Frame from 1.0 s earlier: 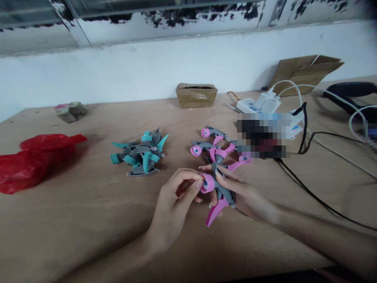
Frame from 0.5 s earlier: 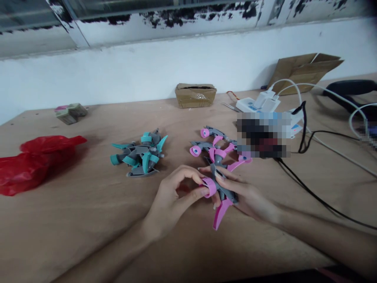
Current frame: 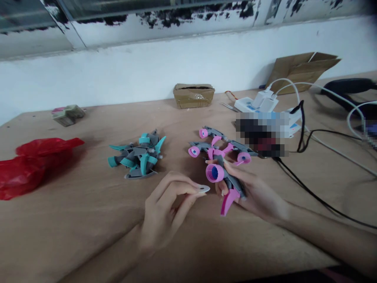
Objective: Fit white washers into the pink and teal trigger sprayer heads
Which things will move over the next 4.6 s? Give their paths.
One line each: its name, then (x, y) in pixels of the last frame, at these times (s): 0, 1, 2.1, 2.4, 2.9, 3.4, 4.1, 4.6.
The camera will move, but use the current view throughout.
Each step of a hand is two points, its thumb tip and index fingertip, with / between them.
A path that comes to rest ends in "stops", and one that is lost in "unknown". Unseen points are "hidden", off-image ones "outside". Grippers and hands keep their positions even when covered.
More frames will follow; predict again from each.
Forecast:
pink and gray trigger sprayer head: (229, 181) (224, 198) (220, 198) (220, 198) (218, 201) (217, 212) (214, 209) (189, 134)
small white washer: (204, 189) (209, 189) (204, 191) (207, 192) (211, 194) (209, 195) (205, 195) hidden
left hand: (195, 193)/(200, 195) (207, 196)/(206, 197) (201, 193)/(205, 193) (207, 205)/(214, 203) (206, 199)/(212, 196) (209, 200)/(210, 203) (207, 203)/(206, 188) (181, 127)/(179, 126)
right hand: (223, 165)/(213, 172) (215, 177)/(208, 188) (213, 179)/(199, 182) (215, 198)/(203, 176) (213, 203)/(206, 182) (206, 214)/(207, 199) (208, 209)/(203, 191) (223, 160)/(220, 153)

